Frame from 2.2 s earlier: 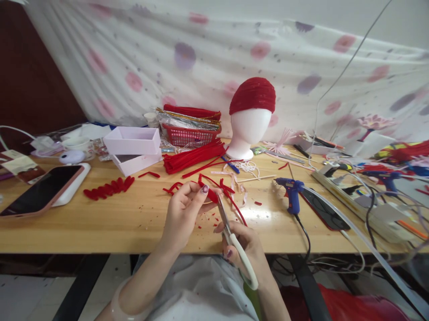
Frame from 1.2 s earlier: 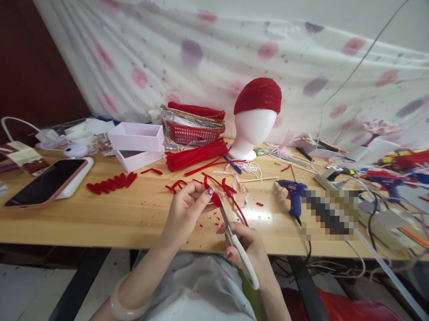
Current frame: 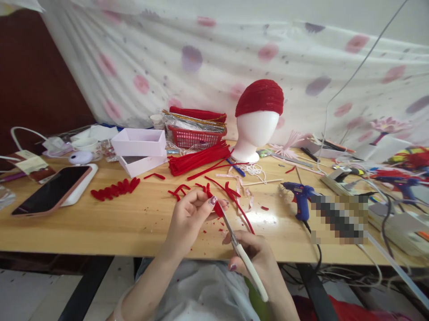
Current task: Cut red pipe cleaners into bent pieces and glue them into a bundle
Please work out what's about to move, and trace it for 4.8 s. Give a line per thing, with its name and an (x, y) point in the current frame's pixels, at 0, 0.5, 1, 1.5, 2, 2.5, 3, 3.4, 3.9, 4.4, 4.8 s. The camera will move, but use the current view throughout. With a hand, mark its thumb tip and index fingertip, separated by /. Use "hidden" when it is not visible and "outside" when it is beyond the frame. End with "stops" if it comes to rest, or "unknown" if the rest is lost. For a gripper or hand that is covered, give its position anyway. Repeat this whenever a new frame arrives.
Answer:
white-handled scissors: (237, 246) (237, 247) (234, 246) (234, 245) (260, 230) (255, 233) (247, 233) (238, 241) stops
looped red pipe cleaner piece: (216, 205) (212, 199) (213, 199) (212, 198) (228, 214) (235, 219) (221, 212) (208, 197) stops
left hand: (216, 196)/(211, 207) (212, 192)/(208, 201) (210, 193)/(208, 200) (211, 192)/(208, 201) (228, 208)/(223, 214) (236, 217)/(234, 221) (225, 209)/(222, 211) (211, 189)/(208, 192) (214, 191)/(212, 197) (213, 191)/(210, 194) (215, 191)/(213, 198)
right hand: (224, 266)/(223, 250) (231, 271)/(222, 250) (227, 265)/(222, 249) (228, 267)/(222, 251) (239, 228)/(242, 221) (244, 230)/(238, 225) (242, 231)/(230, 236) (226, 254)/(220, 236) (220, 261)/(220, 241) (218, 261)/(220, 244) (223, 259)/(219, 244)

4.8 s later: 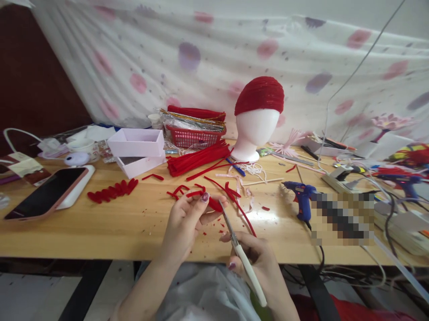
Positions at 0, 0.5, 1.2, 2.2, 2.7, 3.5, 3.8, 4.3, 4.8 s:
left hand: (214, 193)/(212, 199) (216, 196)/(217, 201) (214, 197)/(215, 201) (214, 198)/(214, 204) (219, 201)/(213, 205) (213, 193)/(213, 198) stops
right hand: (223, 263)/(219, 246) (228, 267)/(222, 249) (224, 268)/(222, 249) (227, 267)/(223, 249) (223, 270)/(225, 249) (231, 271)/(224, 250) (229, 269)/(225, 250) (233, 270)/(226, 253) (229, 265)/(229, 251)

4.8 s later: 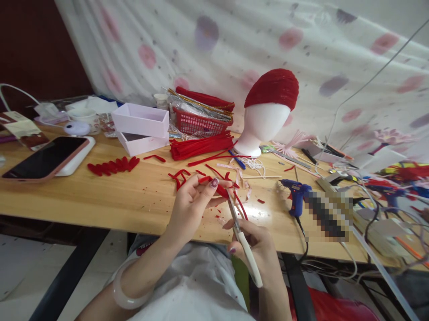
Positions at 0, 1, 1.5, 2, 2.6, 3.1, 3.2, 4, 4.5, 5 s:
looped red pipe cleaner piece: (217, 187) (218, 188) (221, 194) (222, 196) (224, 201) (223, 193) (224, 192) (217, 190) stops
left hand: (221, 180)/(219, 185) (229, 185)/(222, 189) (233, 190)/(223, 194) (239, 194)/(225, 195) (235, 199)/(226, 202) (238, 188)/(226, 190) (237, 187)/(224, 188) (226, 183)/(216, 187) (224, 183)/(217, 187) (224, 186)/(216, 189)
right hand: (225, 245)/(224, 234) (217, 252)/(223, 238) (218, 248)/(222, 239) (218, 250)/(223, 238) (219, 249)/(224, 241) (220, 249)/(225, 234) (220, 250)/(225, 236) (219, 250)/(226, 243) (220, 248)/(226, 241) (220, 253)/(225, 243)

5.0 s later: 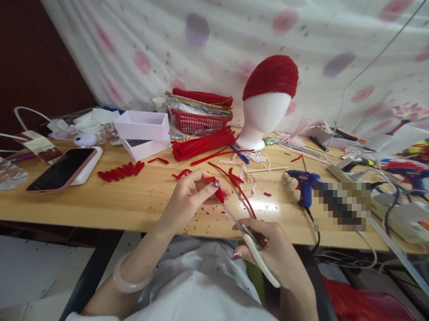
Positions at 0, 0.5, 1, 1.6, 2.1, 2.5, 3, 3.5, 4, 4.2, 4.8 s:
white-handled scissors: (244, 234) (243, 233) (241, 233) (241, 232) (241, 233) (241, 232) (241, 231) (241, 231) (280, 215) (277, 213) (267, 208)
looped red pipe cleaner piece: (217, 189) (217, 190) (214, 188) (217, 190) (218, 190) (215, 188) (218, 190) (216, 188) (208, 176) (206, 174) (199, 172)
left hand: (224, 182)/(217, 185) (225, 183)/(217, 187) (220, 180)/(213, 184) (220, 183)/(214, 189) (222, 183)/(215, 188) (220, 181)/(215, 185) (222, 183)/(215, 189) (222, 180)/(216, 185) (216, 172)/(212, 172) (212, 170)/(208, 170) (199, 170)/(198, 166)
right hand: (227, 248)/(233, 238) (227, 247)/(233, 238) (225, 246)/(233, 237) (224, 244)/(230, 234) (225, 242)/(232, 236) (224, 245)/(231, 234) (224, 244)/(232, 236) (225, 243)/(233, 235) (256, 213)/(265, 201) (261, 217)/(268, 198) (260, 217)/(254, 202)

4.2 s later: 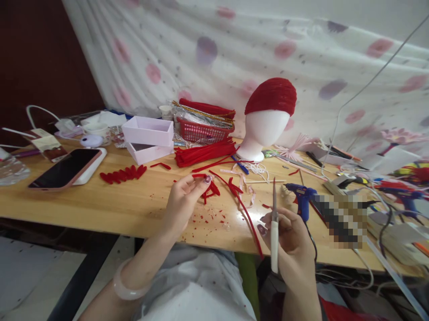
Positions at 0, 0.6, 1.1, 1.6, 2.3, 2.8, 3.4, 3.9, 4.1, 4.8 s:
white-handled scissors: (275, 225) (265, 220) (257, 220) (237, 241) (268, 228) (267, 223) (270, 226) (273, 214) (273, 217) (280, 217)
looped red pipe cleaner piece: (209, 182) (202, 180) (216, 189) (212, 187) (216, 192) (238, 215) (240, 222) (229, 203) (229, 204) (236, 214)
left hand: (215, 178)/(211, 178) (203, 178)/(202, 174) (218, 183)/(212, 187) (217, 178)/(212, 183) (220, 188)/(213, 190) (238, 212)/(237, 206) (239, 220)/(235, 217) (233, 204)/(225, 204) (234, 205)/(225, 206) (242, 218)/(238, 214)
right hand: (259, 228)/(267, 209) (258, 228)/(253, 212) (249, 225)/(250, 209) (225, 253)/(222, 228) (253, 233)/(248, 218) (246, 223)/(247, 214) (268, 224)/(255, 213) (274, 219)/(271, 210) (275, 214)/(268, 215) (252, 210)/(246, 211)

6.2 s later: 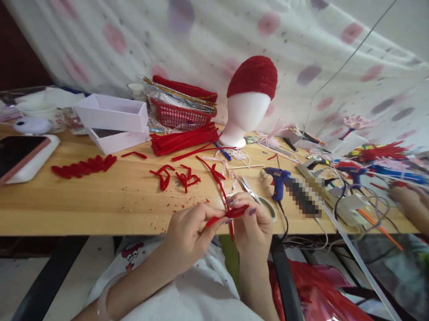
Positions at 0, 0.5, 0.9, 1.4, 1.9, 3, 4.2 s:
looped red pipe cleaner piece: (228, 214) (226, 213) (228, 217) (205, 190) (151, 178) (174, 186) (180, 201)
left hand: (222, 214)/(223, 220) (215, 214)/(221, 216) (220, 216)/(222, 221) (194, 194)/(204, 187) (151, 178)/(157, 173) (161, 191)/(168, 188) (177, 203)/(188, 198)
right hand: (247, 205)/(233, 207) (259, 208)/(244, 196) (237, 214)/(227, 214) (261, 193)/(251, 196) (216, 188)/(215, 183) (187, 181)/(188, 167) (195, 185)/(188, 186)

